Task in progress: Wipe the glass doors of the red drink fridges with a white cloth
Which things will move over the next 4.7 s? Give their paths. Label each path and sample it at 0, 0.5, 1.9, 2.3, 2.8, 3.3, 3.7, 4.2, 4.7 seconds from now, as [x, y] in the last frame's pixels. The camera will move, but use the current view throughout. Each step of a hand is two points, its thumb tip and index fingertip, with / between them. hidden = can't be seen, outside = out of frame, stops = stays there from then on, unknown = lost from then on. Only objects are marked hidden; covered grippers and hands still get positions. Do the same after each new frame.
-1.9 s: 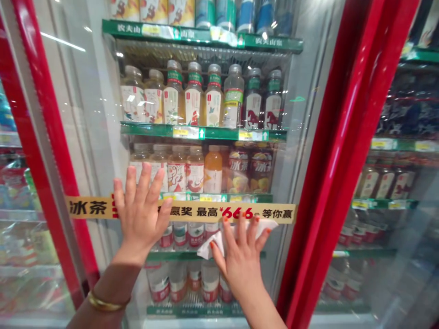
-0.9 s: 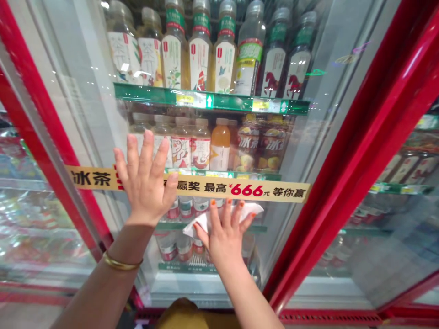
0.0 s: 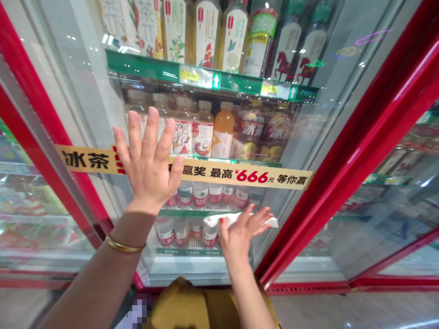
white cloth: [240, 220] [242, 228] [236, 202] [212, 167] [195, 158] [164, 144] [149, 164] [170, 161] [209, 159]
left hand: [183, 158]/[171, 122] [182, 160]/[170, 121] [171, 204]/[159, 184] [147, 209]/[126, 191] [150, 212]/[123, 194] [149, 215]/[120, 197] [151, 211]/[126, 195] [155, 205]/[125, 184] [167, 184]/[151, 156]
right hand: [223, 213]/[250, 203] [230, 220]/[257, 213] [214, 199]/[227, 176] [181, 184]/[192, 152] [165, 177]/[174, 141] [136, 168]/[133, 124] [127, 184]/[112, 149] [149, 185]/[140, 152] [181, 172]/[191, 135]

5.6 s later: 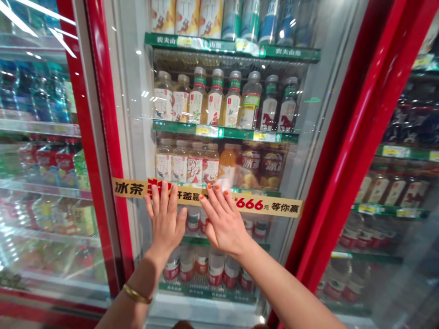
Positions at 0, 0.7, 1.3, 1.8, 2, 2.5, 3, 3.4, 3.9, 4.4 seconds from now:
white cloth: [219, 190] [226, 199] [252, 186] [275, 185] [283, 225] [276, 238] [272, 244] [269, 236] [270, 223] [247, 208]
left hand: [184, 209]/[174, 187] [185, 211]/[174, 188] [218, 208]/[214, 183] [241, 202]/[239, 176] [245, 201]/[241, 175] [249, 208]/[241, 178] [251, 210]/[240, 179] [208, 215]/[209, 191] [185, 214]/[171, 193] [188, 227]/[163, 197]
right hand: [204, 220]/[198, 195] [219, 212]/[222, 190] [236, 207]/[238, 185] [252, 203]/[261, 183] [257, 229]/[270, 212] [253, 238]/[269, 222] [253, 244]/[268, 227] [245, 240]/[255, 223] [239, 229]/[251, 212] [222, 219]/[225, 199]

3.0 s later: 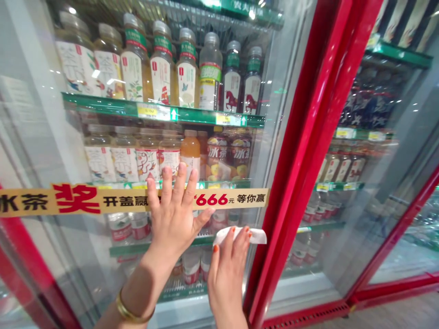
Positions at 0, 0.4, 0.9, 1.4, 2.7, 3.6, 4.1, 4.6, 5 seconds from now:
white cloth: [240, 236] [237, 229] [236, 216] [210, 203] [160, 174] [196, 237] [205, 241] [235, 228] [232, 193]
left hand: [213, 206]/[195, 170] [159, 220]/[153, 190] [132, 221]/[100, 200] [133, 239]/[87, 206] [122, 248]/[86, 208] [135, 239]/[94, 206] [136, 236]/[97, 201] [141, 231]/[103, 197] [143, 226]/[105, 197]
right hand: [223, 239]/[236, 220] [214, 237]/[221, 218] [205, 226]/[214, 207] [184, 219]/[182, 196] [148, 214]/[131, 188] [183, 254]/[171, 238] [198, 260]/[191, 240] [219, 249]/[214, 227] [214, 222]/[211, 198]

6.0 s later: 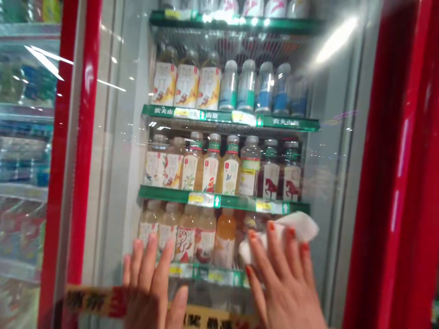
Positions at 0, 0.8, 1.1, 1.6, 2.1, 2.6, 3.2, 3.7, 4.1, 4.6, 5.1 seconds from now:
white cloth: [279, 234] [238, 113] [327, 104] [333, 101] [338, 97] [328, 59] [219, 79] [201, 65] [199, 26] [249, 55] [304, 70]
left hand: [181, 279]/[174, 247] [191, 126]/[188, 73] [236, 82]/[234, 23] [297, 52]/[268, 20] [218, 107]/[200, 66] [149, 80]/[132, 35] [134, 62]/[121, 45] [88, 59]/[89, 56] [129, 59]/[111, 32] [143, 63]/[131, 45] [146, 73]/[136, 46]
right hand: [256, 276]/[247, 247] [231, 141]/[226, 96] [289, 130]/[324, 87] [301, 128]/[324, 79] [295, 128]/[320, 79] [268, 105]/[299, 54] [194, 108]/[209, 61] [175, 97]/[186, 49] [162, 71]/[174, 14] [207, 96]/[235, 48] [251, 111]/[280, 61]

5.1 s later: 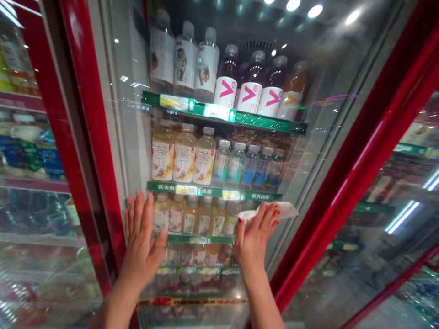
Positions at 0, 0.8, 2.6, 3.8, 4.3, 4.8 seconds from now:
white cloth: [268, 212] [294, 202] hidden [53, 289] [29, 311] outside
left hand: [166, 227]/[151, 198] [242, 232]/[241, 208] unknown
right hand: [235, 218]/[256, 203] [268, 221]/[287, 205] unknown

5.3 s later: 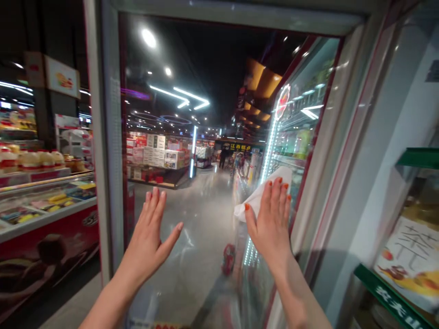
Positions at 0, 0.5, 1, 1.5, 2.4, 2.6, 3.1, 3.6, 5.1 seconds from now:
white cloth: [265, 194] [236, 204] [247, 196] [241, 182] [203, 175] [231, 173] [213, 176] [198, 175] [171, 176]
red-framed glass fridge door with yellow banner: [216, 196] [225, 198] [225, 193] [223, 185] [229, 189] [230, 185] [228, 181] [213, 176] [228, 182]
left hand: [180, 222]/[166, 192] [204, 204]/[194, 180] [231, 206]/[217, 178] [221, 205]/[206, 176] [195, 213]/[174, 182] [193, 213]/[174, 182] [181, 212]/[162, 183] [168, 211]/[156, 185] [185, 189]/[180, 172]
right hand: [251, 204]/[272, 183] [235, 211]/[239, 190] [240, 207]/[245, 186] [235, 197]/[238, 174] [200, 188]/[196, 168] [216, 186]/[219, 165] [199, 190]/[199, 169] [186, 189]/[188, 169] [227, 206]/[229, 188]

